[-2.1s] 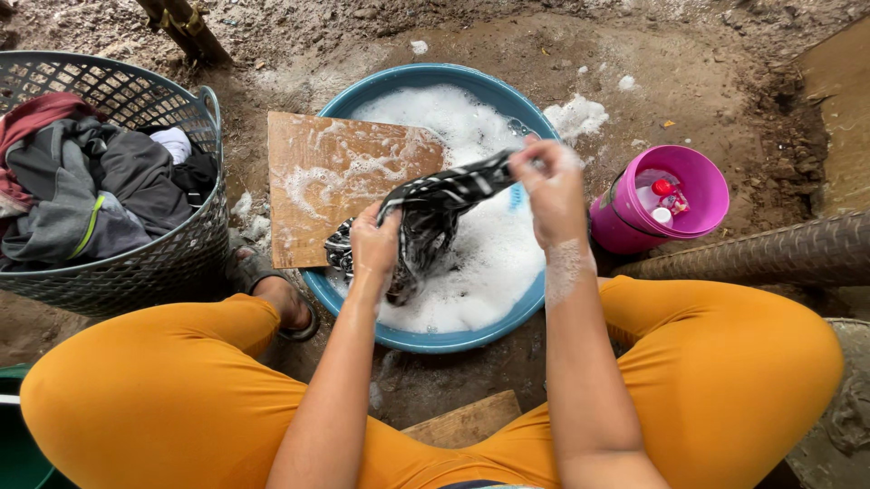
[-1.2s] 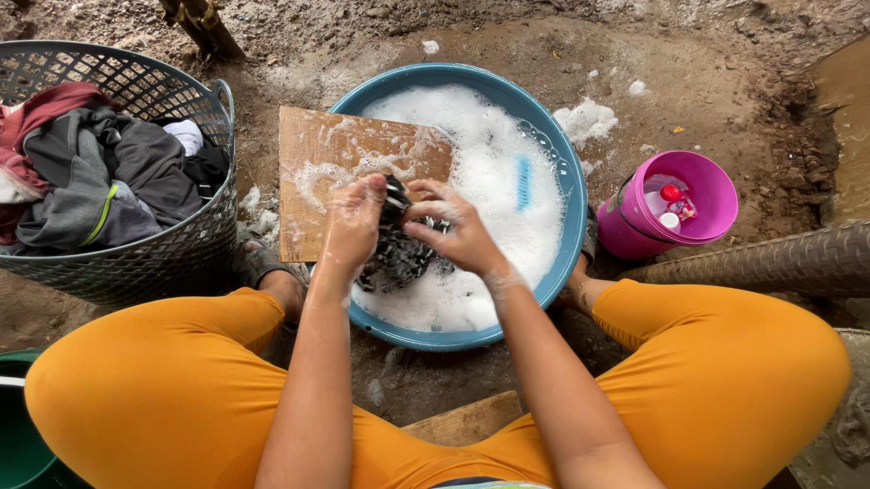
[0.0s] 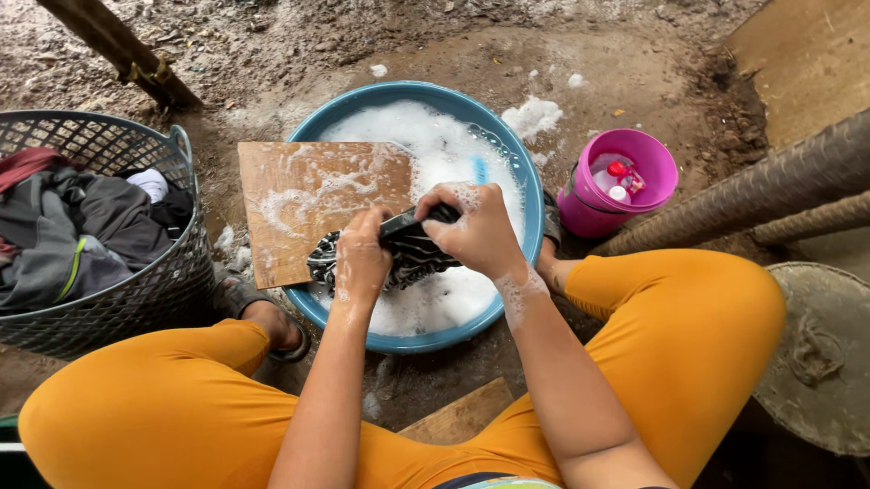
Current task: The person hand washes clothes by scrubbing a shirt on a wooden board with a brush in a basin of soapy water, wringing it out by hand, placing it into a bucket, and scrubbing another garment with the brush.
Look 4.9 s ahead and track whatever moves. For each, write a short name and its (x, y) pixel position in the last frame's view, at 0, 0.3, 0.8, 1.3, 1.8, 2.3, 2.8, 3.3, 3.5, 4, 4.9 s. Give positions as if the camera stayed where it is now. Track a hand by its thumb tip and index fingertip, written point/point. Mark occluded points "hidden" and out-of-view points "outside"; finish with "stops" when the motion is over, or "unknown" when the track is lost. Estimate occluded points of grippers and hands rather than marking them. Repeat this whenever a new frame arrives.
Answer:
black and white striped garment: (401, 251) (449, 240) (432, 232) (440, 282) (423, 289) (409, 282) (424, 197) (444, 124) (424, 257) (449, 250) (433, 182)
left hand: (382, 235)/(392, 211) (405, 225)/(417, 200) (335, 214)/(335, 189) (397, 322)/(417, 288) (390, 345)/(400, 321) (393, 340)/(398, 318) (354, 214)/(349, 180) (239, 115)/(239, 34) (343, 246)/(344, 201) (417, 284)/(404, 255) (272, 139)/(266, 105)
right hand: (433, 223)/(426, 214) (503, 191)/(491, 181) (539, 183)/(518, 178) (466, 291)/(457, 261) (442, 304)/(439, 273) (467, 300)/(460, 287) (520, 133)/(505, 111) unknown

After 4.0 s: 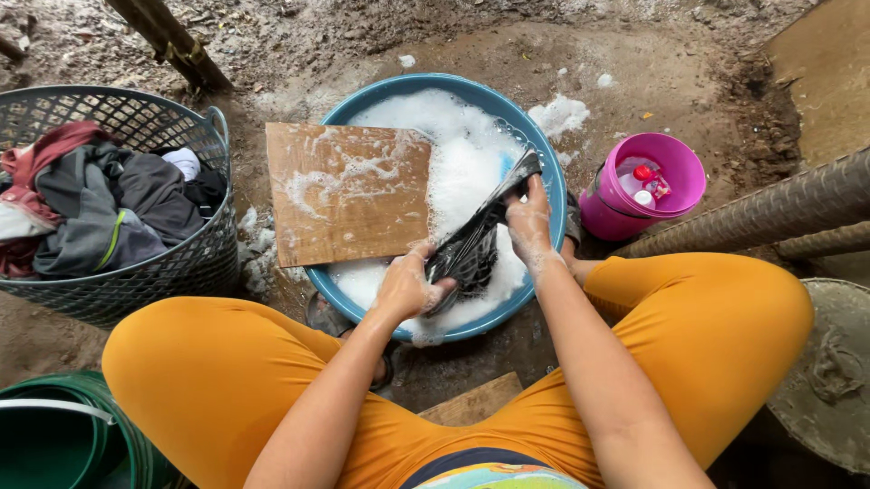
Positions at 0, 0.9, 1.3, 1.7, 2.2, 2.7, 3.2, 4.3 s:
black and white striped garment: (472, 249) (476, 178) (439, 227) (414, 235) (401, 228) (377, 220) (358, 239) (380, 236)
blue scrub brush: (506, 166) (506, 166) (506, 166) (515, 182) (500, 188) (513, 216) (342, 189) (421, 163)
wooden board: (348, 192) (348, 192) (348, 192) (348, 192) (348, 192) (327, 167) (320, 186) (340, 198)
left hand: (440, 279)/(428, 250) (336, 129)/(334, 97) (366, 223)/(354, 215) (337, 203)/(330, 204) (343, 187)/(337, 187) (313, 201)/(297, 196) (290, 243)/(283, 239) (302, 248)/(298, 247)
right hand: (515, 197)/(519, 170) (719, 90)/(683, 83) (587, 170)/(566, 163) (504, 190)/(507, 183) (491, 202)/(500, 184) (488, 207)/(498, 198) (346, 215)/(339, 195) (394, 178)/(399, 171)

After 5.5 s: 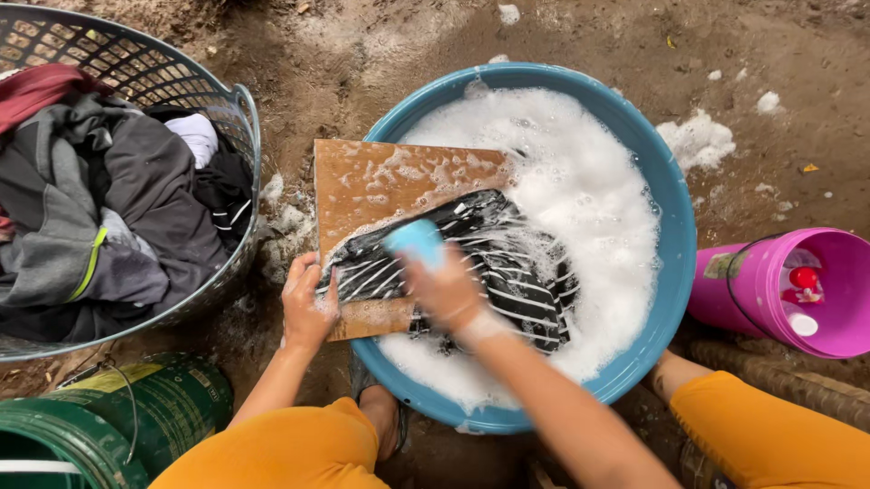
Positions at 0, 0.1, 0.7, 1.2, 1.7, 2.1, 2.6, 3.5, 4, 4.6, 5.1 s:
black and white striped garment: (469, 269) (448, 273) (434, 279) (421, 279) (452, 274) (473, 270) (450, 271) (427, 279) (433, 272) (454, 271) (447, 265)
blue scrub brush: (415, 243) (504, 211) (491, 206) (451, 202) (566, 204) (597, 258) (577, 247) (417, 219) (468, 195) (528, 159) (582, 238)
left hand: (337, 281)/(331, 274) (334, 273)/(326, 276) (324, 273)/(318, 273) (331, 273)/(323, 271) (342, 274)/(329, 266) (367, 194)/(366, 184) (367, 315)/(358, 308) (334, 306)/(347, 295) (343, 304)/(350, 296) (351, 293)/(357, 282) (399, 224)/(389, 212)
right hand: (413, 270)/(400, 253) (478, 227)/(476, 207) (463, 229)/(473, 198) (431, 232)/(438, 203) (566, 196)/(579, 177) (598, 230)/(591, 224) (568, 209)/(545, 206) (402, 246)/(398, 227) (459, 205)/(468, 187) (512, 158)/(530, 142) (583, 218)/(580, 208)

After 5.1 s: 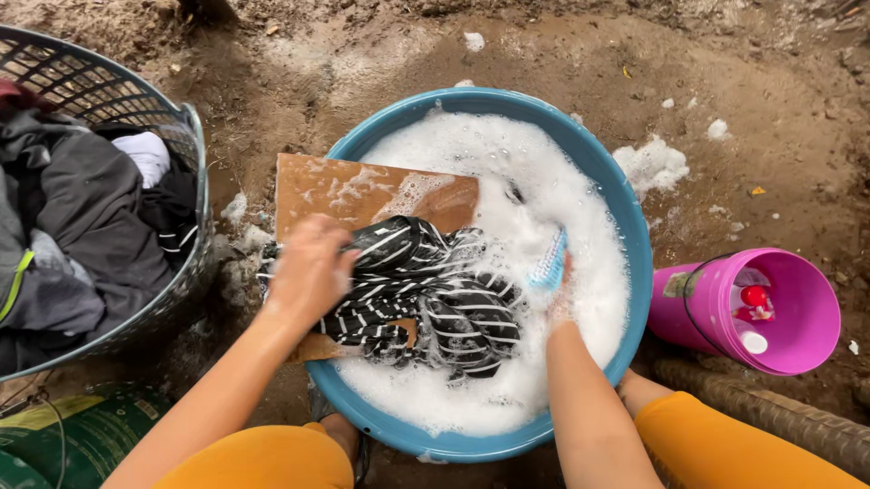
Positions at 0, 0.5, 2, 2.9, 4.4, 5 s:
black and white striped garment: (408, 292) (413, 297) (402, 264) (412, 275) (371, 289) (398, 289)
blue scrub brush: (549, 259) (556, 265) (660, 234) (305, 253) (249, 296) (536, 239)
left hand: (357, 251)/(348, 239) (438, 252)/(418, 243) (316, 296)/(305, 216) (271, 251)/(291, 260) (126, 291)/(159, 315) (341, 252)/(384, 266)
right hand: (549, 240)/(548, 229) (544, 234)/(540, 220) (647, 253)/(657, 239) (336, 275)/(345, 255) (286, 298)/(279, 297) (550, 235)/(549, 222)

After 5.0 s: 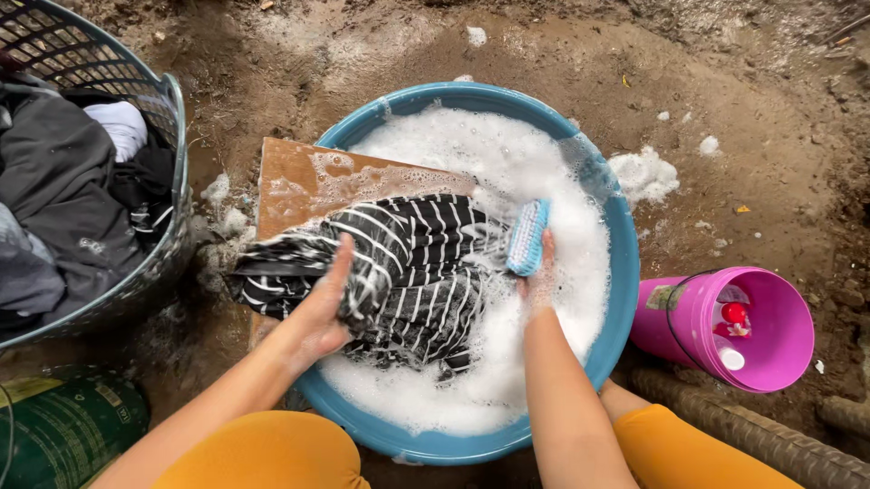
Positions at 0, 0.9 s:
black and white striped garment: (387, 278) (342, 282)
blue scrub brush: (527, 236) (439, 213)
left hand: (330, 236)/(374, 254) (160, 274)/(190, 264)
right hand: (542, 234)/(541, 221) (411, 229)/(423, 218)

